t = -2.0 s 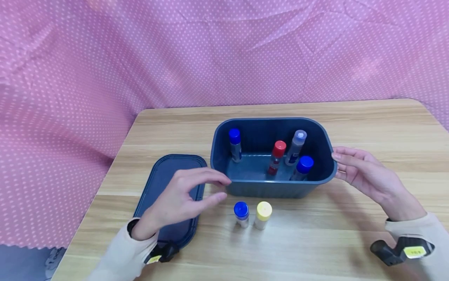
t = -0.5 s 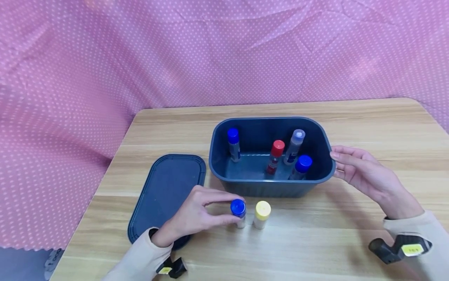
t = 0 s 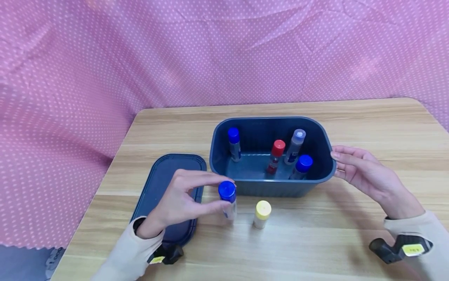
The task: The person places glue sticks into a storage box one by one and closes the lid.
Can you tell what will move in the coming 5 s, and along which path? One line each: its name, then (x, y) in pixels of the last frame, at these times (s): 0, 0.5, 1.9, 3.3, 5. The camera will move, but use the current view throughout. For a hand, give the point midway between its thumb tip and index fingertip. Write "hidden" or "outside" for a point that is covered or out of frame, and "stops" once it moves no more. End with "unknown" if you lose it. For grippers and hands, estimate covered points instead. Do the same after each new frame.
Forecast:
clear glue stick with blue cap: (229, 199) (220, 182) (231, 152) (235, 166) (236, 168)
left hand: (226, 194) (216, 174) (227, 144) (235, 163) (234, 167)

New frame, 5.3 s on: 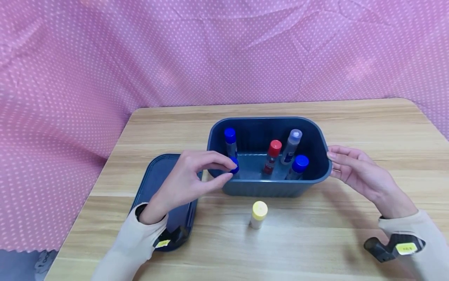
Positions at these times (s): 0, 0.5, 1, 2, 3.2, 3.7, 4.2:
left hand: (230, 173) (230, 183) (238, 195) (259, 214) (259, 212) stops

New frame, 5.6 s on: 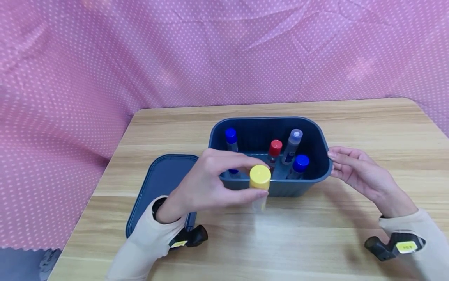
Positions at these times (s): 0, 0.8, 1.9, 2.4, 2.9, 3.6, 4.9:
clear glue stick with yellow cap: (260, 187) (259, 165) (256, 140) (255, 149) (254, 154) stops
left hand: (260, 184) (262, 157) (257, 133) (257, 143) (257, 149) (253, 149) (182, 160)

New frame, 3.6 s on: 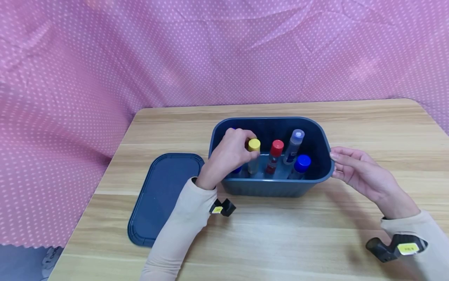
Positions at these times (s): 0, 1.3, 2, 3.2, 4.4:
dark blue plastic box lid: (168, 197) (168, 197) (168, 197) (171, 190) (164, 145)
left hand: (255, 148) (184, 159) (127, 212) (131, 213) (130, 176)

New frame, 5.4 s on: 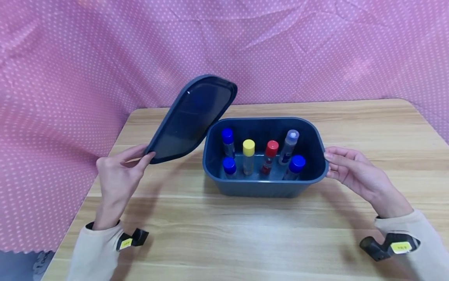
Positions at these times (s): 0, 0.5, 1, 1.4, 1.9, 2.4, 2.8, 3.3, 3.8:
dark blue plastic box lid: (191, 120) (204, 117) (220, 122) (235, 128) (246, 137) (258, 135) (261, 141) (265, 148) (266, 150)
left hand: (148, 149) (155, 144) (166, 145) (179, 149) (192, 153) (185, 137) (196, 139) (203, 143) unknown
right hand: (322, 156) (322, 157) (325, 150) (317, 138) (305, 139) (316, 135) stops

